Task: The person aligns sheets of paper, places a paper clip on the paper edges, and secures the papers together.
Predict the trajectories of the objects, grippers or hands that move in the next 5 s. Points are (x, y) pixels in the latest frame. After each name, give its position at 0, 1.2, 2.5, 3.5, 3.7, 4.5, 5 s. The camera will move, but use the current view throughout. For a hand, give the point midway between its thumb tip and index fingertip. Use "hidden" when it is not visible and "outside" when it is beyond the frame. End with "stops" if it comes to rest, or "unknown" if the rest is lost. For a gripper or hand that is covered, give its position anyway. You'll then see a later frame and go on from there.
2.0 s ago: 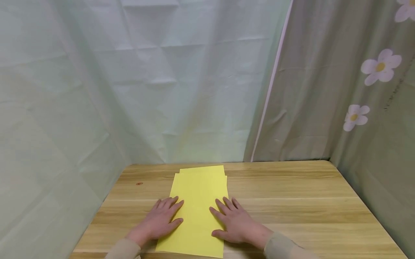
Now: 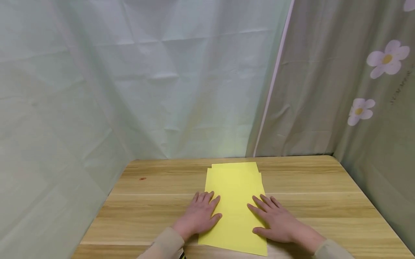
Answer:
stack of yellow paper sheets: (235, 204) (245, 206) (245, 205) (244, 205) (243, 205) (242, 203) (245, 204)

